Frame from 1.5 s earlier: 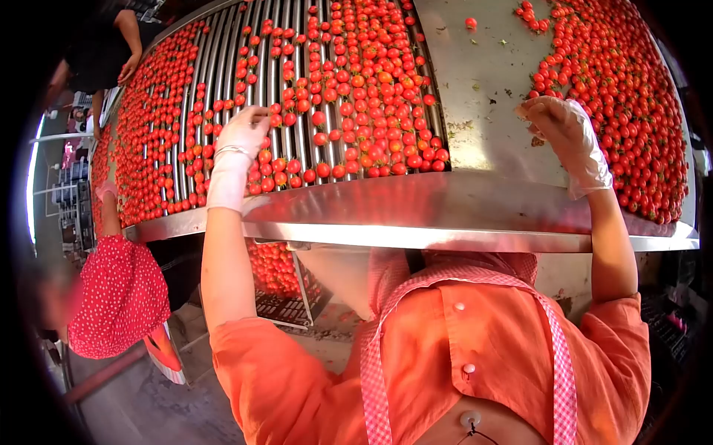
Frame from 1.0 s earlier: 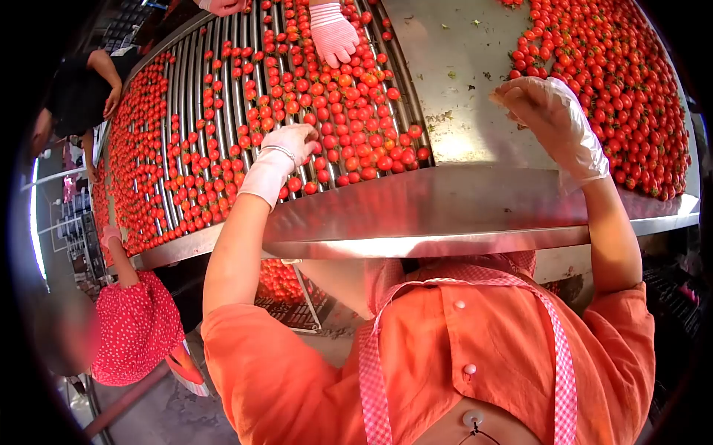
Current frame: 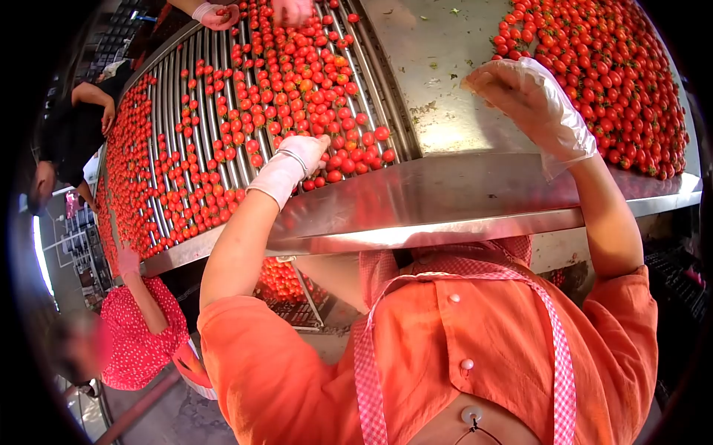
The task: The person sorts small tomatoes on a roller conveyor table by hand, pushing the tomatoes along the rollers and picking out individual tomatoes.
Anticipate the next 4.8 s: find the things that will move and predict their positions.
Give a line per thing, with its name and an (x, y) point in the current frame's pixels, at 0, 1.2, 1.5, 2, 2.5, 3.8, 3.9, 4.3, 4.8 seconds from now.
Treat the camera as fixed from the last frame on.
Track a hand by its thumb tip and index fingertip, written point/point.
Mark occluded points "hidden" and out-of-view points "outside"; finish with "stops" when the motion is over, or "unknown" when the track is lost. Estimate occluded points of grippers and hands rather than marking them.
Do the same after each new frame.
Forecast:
small red tomato: hidden hidden hidden hidden hidden (267, 233) (278, 252) hidden hidden
left hand: (324, 162)/(321, 146) (216, 244)/(216, 236) (218, 258)/(213, 257) (263, 130)/(254, 132) (366, 96)/(365, 82) (255, 228)/(257, 224) (267, 246)/(268, 246) (295, 138)/(285, 132) (287, 159)/(271, 152)
right hand: (484, 87)/(478, 86) (521, 83)/(512, 83) (522, 84)/(513, 84) (531, 81)/(522, 83) (533, 85)/(527, 85) (541, 84)/(534, 83) (540, 84)/(533, 83) (545, 82)/(542, 86) (558, 88)/(552, 88)

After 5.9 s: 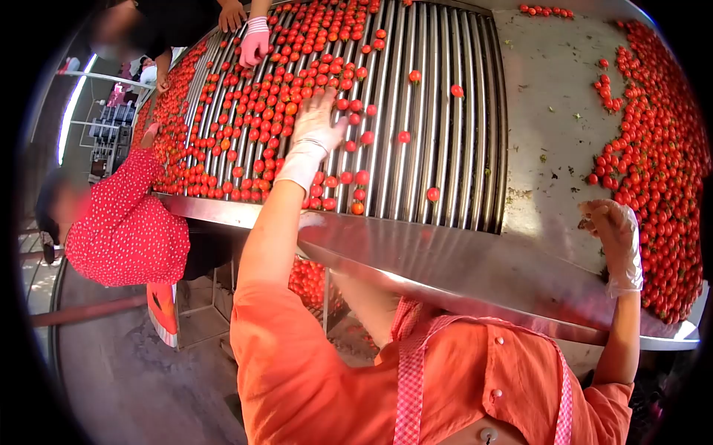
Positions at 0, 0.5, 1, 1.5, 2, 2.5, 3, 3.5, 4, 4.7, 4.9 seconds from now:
small orange-red tomato: hidden hidden hidden hidden hidden hidden hidden hidden hidden (246, 157) (258, 194)
left hand: (343, 119)/(330, 90) (391, 135)/(393, 109) (303, 90)/(296, 79) (312, 114)/(313, 109) (258, 233)/(246, 229) (261, 174)/(250, 176) (261, 150)/(255, 143) (263, 127)/(258, 124) (277, 218)/(273, 216) (257, 158)/(248, 157) (260, 194)/(255, 191)
right hand: (598, 209)/(590, 208) (596, 202)/(589, 205) (597, 198)/(589, 202) (594, 195)/(587, 203) (595, 204)/(589, 208) (597, 196)/(591, 199) (600, 189)/(595, 196) (605, 188)/(601, 195) stops

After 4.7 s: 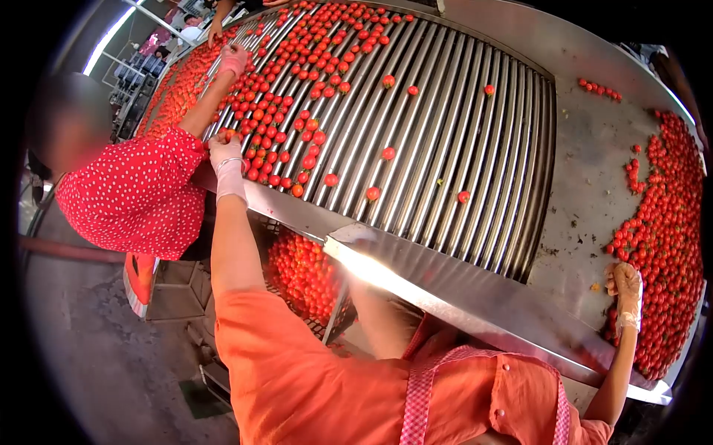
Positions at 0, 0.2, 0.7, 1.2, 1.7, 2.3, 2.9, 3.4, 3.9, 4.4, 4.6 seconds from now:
small orange-red tomato: (226, 135) (221, 177) hidden hidden hidden hidden hidden hidden hidden hidden hidden
left hand: (236, 138)/(228, 136) (222, 178)/(220, 173) (256, 196)/(242, 186) (506, 126)/(506, 119) (489, 111)/(486, 105) (498, 113)/(495, 106) (509, 121)/(509, 118) (540, 147)/(542, 153) (519, 130)/(528, 131) (520, 129)/(526, 125) (518, 128)/(525, 123)
right hand: (618, 265)/(611, 272) (618, 266)/(611, 273) (643, 268)/(644, 258) (637, 317)/(662, 294) (582, 297)/(606, 263) (522, 261)/(518, 236) (520, 247)/(516, 241) (549, 183)/(545, 175) (544, 267)/(541, 244) (517, 267)/(509, 253) (547, 260)/(543, 249)

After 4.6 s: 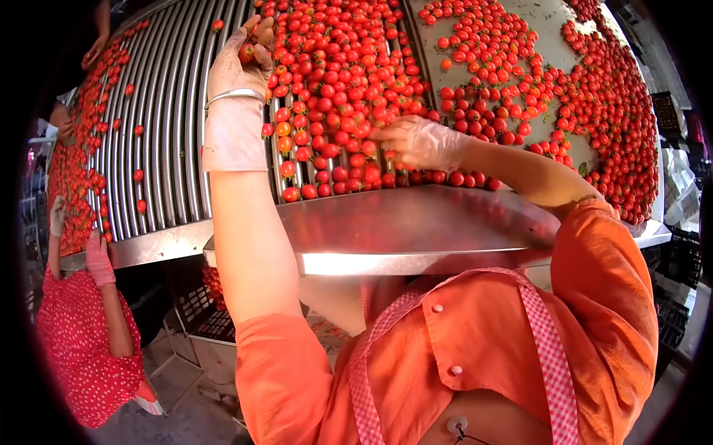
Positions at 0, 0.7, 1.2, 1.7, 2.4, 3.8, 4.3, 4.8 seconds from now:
handful of small red tomatoes: (248, 52) (259, 49) (275, 47) (304, 44) (285, 50) (291, 79) (301, 81) (308, 78)
left hand: (242, 32)/(255, 20) (247, 30)/(260, 19) (265, 27)/(270, 17) (296, 9)/(309, 13) (269, 24)/(291, 17) (277, 54)/(288, 53) (288, 52)/(301, 50) (297, 56)/(306, 49)
right hand: (395, 154)/(383, 142) (400, 76)/(396, 62) (369, 150)/(357, 137) (332, 16)/(328, 8) (397, 139)/(378, 122) (356, 77)/(357, 79) (401, 83)/(396, 74) (369, 64)/(364, 60)

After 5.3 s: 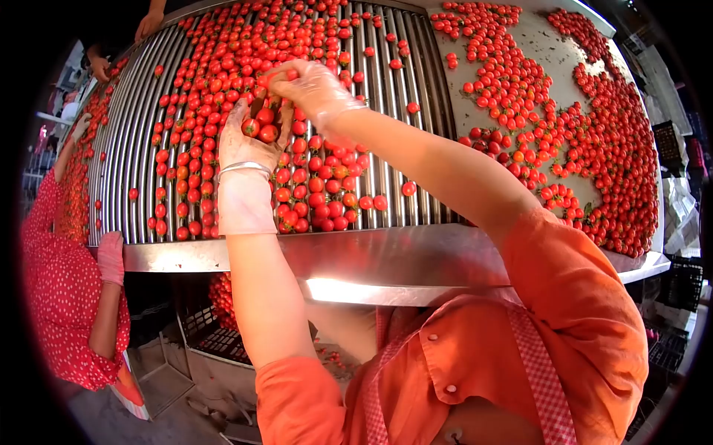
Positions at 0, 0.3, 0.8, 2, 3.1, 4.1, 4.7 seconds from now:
handful of small red tomatoes: (262, 125) (245, 114) (255, 110) (257, 131) hidden hidden hidden
left hand: (238, 102)/(257, 93) (216, 104)/(247, 82) (224, 101)/(247, 79) (220, 129)/(239, 110) (194, 167)/(181, 165) (147, 176)/(142, 168) (189, 137)/(188, 128)
right hand: (271, 90)/(267, 87) (262, 82)/(266, 69) (325, 94)/(330, 91) (328, 180)/(304, 143) (537, 202)/(529, 186) (535, 179)/(528, 180) (534, 178)/(527, 179)

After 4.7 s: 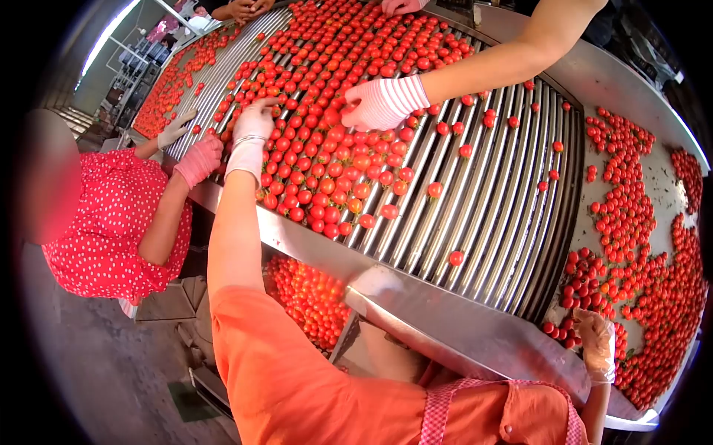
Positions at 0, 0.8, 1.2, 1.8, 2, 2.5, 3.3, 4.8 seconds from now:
left hand: (266, 106)/(270, 98) (389, 151)/(408, 143) (369, 107)/(364, 88) (368, 89)/(365, 78) (382, 88)/(376, 79) (393, 85)/(384, 78) (312, 289)/(322, 272) (527, 181)/(534, 167)
right hand: (586, 318)/(580, 315) (591, 330)/(589, 322) (591, 331)/(591, 321) (599, 332)/(600, 323) (600, 334)/(600, 326) (601, 334)/(601, 326) (597, 357)/(597, 348) (577, 376)/(580, 365)

